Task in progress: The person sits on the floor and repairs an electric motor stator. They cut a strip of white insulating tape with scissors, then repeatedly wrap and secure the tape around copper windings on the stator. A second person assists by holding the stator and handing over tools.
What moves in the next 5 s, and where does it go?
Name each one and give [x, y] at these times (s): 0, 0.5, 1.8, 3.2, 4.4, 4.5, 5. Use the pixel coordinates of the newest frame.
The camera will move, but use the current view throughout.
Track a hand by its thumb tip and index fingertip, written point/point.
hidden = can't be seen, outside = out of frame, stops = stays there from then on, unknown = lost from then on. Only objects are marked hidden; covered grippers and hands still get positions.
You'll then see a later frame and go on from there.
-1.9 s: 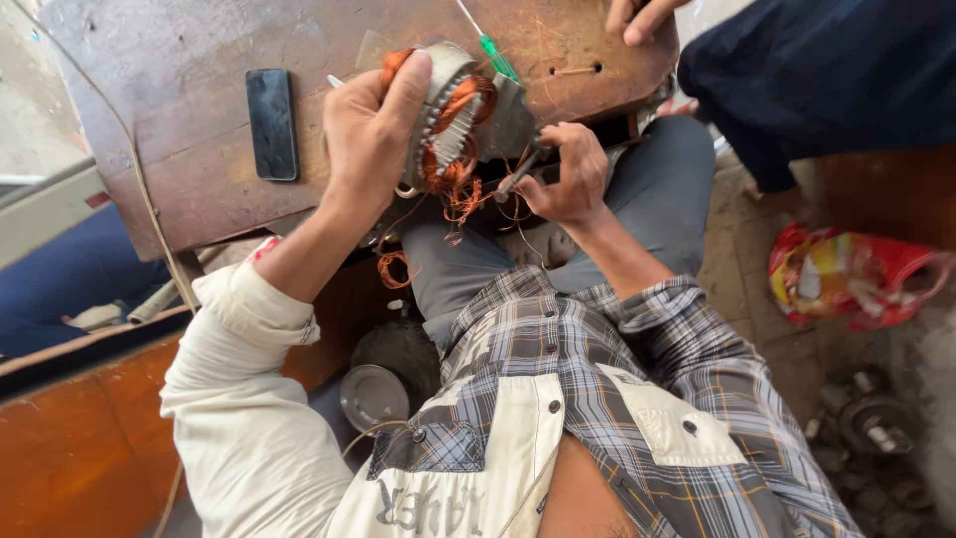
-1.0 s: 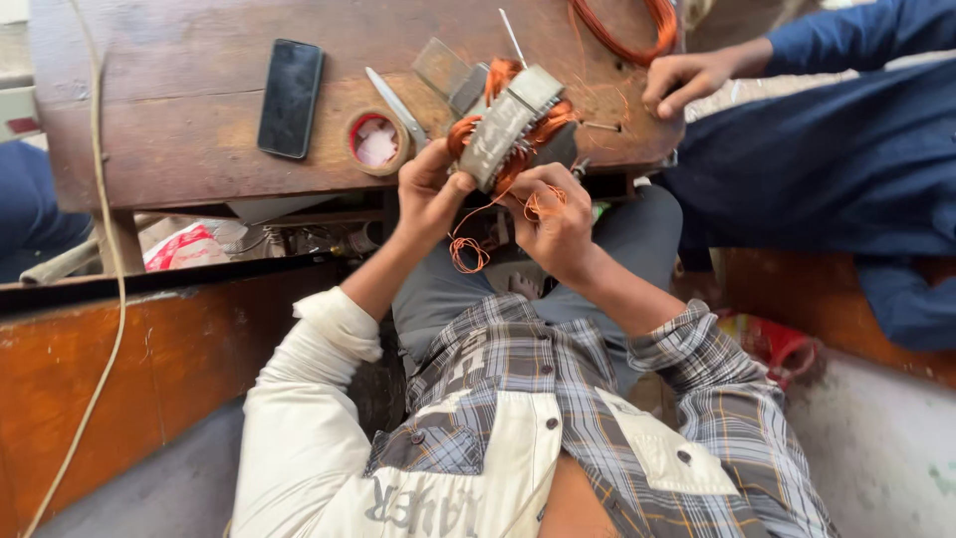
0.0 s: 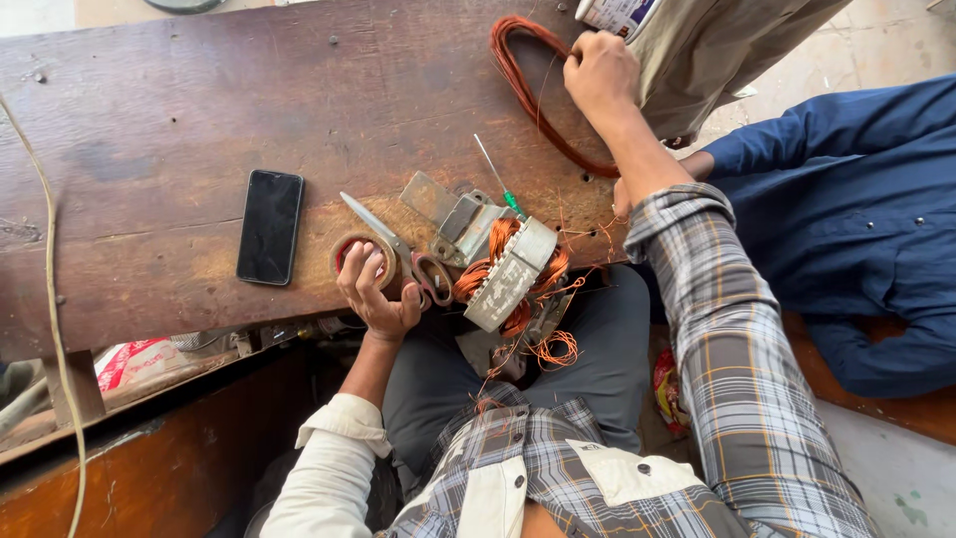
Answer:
oval copper wire coil: [556, 96] [534, 120] [645, 389] [564, 399] [580, 419] [582, 418] [556, 336]
left hand: [413, 283]/[378, 255] [395, 271]/[370, 247] [613, 375]/[614, 349] [559, 419]/[565, 429] [428, 390]/[394, 359] [417, 385]/[388, 359] [435, 250]/[439, 250]
right hand: [569, 58]/[576, 53] [534, 81]/[528, 75] [741, 455]/[719, 444] [561, 497]/[574, 421] [585, 437]/[576, 367] [589, 436]/[578, 368] [534, 349]/[558, 306]

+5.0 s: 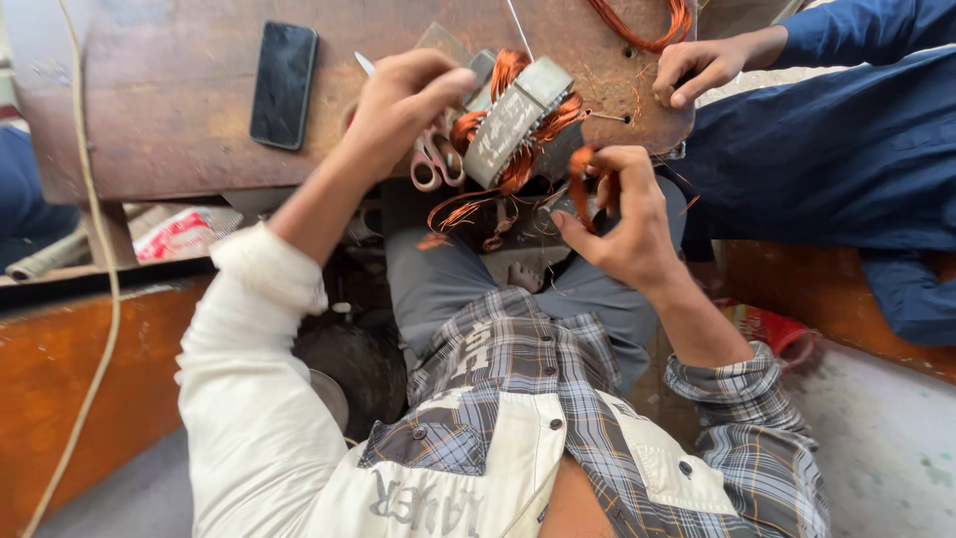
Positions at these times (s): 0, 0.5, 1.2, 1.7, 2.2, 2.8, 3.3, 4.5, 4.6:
motor stator with copper windings: [517, 121] [524, 119] [529, 129] [541, 116] [519, 127] [516, 125] [503, 115] [490, 117] [492, 116]
oval copper wire coil: [595, 188] [673, 213] [627, 205] [594, 188] [596, 214] [595, 200] [590, 173] [570, 166] [571, 163]
green-handled screwdriver: [527, 48] [527, 48] [527, 48] [527, 48] [527, 48] [578, 108] [605, 206] [569, 169] [569, 164]
left hand: [461, 85]/[466, 88] [533, 126]/[543, 114] [505, 111]/[509, 107] [503, 119]/[514, 97] [498, 132]/[506, 107] [494, 133]/[512, 101] [495, 110]/[497, 83] stops
right hand: [562, 217]/[599, 165] [564, 186]/[579, 139] [572, 145]/[572, 132] [606, 150]/[614, 119] [618, 94]/[617, 81] [588, 60]/[592, 42] [620, 214]/[616, 188] [570, 186]/[552, 154] [569, 183]/[548, 151]

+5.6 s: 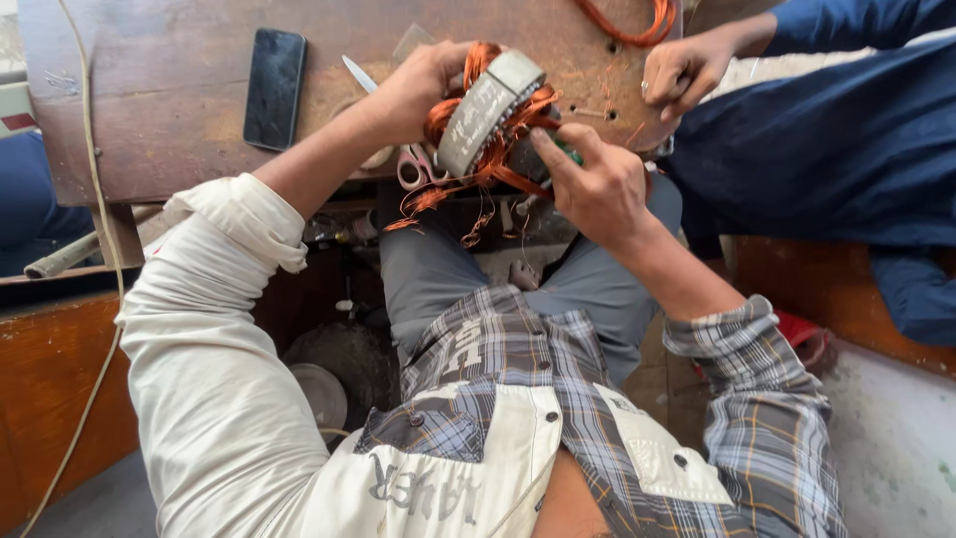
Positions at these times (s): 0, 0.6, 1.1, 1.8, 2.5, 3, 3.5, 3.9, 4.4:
motor stator with copper windings: [490, 114] [483, 131] [485, 119] [486, 134] [481, 133] [477, 135] [475, 133] [481, 141] [493, 141]
oval copper wire coil: [545, 161] [558, 183] [567, 174] [579, 185] [576, 185] [568, 190] [575, 183] stops
green-handled screwdriver: [562, 146] [550, 152] [562, 194] [556, 209] [543, 197] [541, 192] [529, 183] [519, 175] [520, 181]
left hand: [486, 121]/[501, 73] [470, 122]/[491, 86] [485, 133]/[496, 88] [493, 145]/[508, 79] [489, 145]/[501, 85] [488, 143]/[498, 97] [468, 116]/[474, 90] [436, 122]/[443, 108] [430, 140]/[467, 151]
right hand: [557, 164]/[538, 136] [554, 171]/[533, 139] [564, 219]/[564, 196] [556, 235]/[558, 209] [541, 219]/[539, 191] [534, 210]/[533, 182] [527, 196]/[528, 175] [519, 197]/[517, 177] [522, 201]/[518, 172]

